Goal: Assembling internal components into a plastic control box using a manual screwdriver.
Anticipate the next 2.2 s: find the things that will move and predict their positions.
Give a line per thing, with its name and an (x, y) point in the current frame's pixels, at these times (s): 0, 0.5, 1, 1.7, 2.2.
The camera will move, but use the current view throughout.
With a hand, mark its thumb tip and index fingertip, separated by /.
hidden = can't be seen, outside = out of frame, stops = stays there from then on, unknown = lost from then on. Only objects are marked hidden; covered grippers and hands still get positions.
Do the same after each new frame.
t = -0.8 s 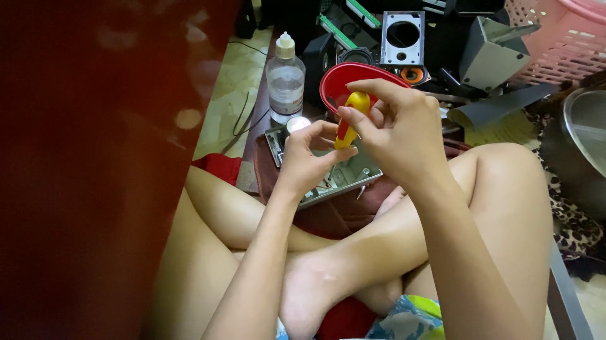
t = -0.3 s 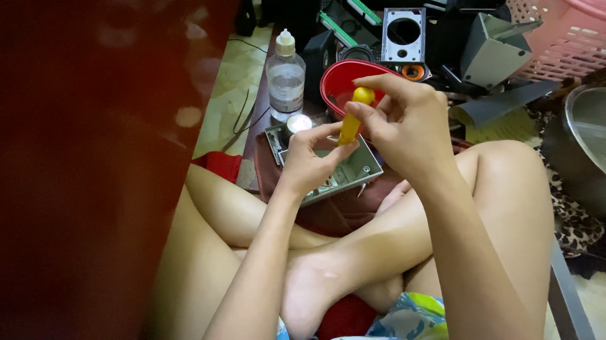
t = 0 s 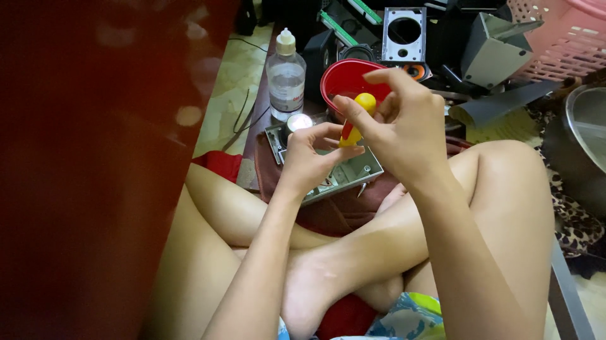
left hand: (358, 155)/(355, 138) (352, 153)/(351, 128) (354, 150)/(350, 127) (352, 149)/(348, 126) (351, 153)/(350, 132)
right hand: (340, 104)/(361, 90) (351, 110)/(348, 88) (345, 108)/(354, 93) (351, 108)/(352, 89) (342, 112)/(350, 98)

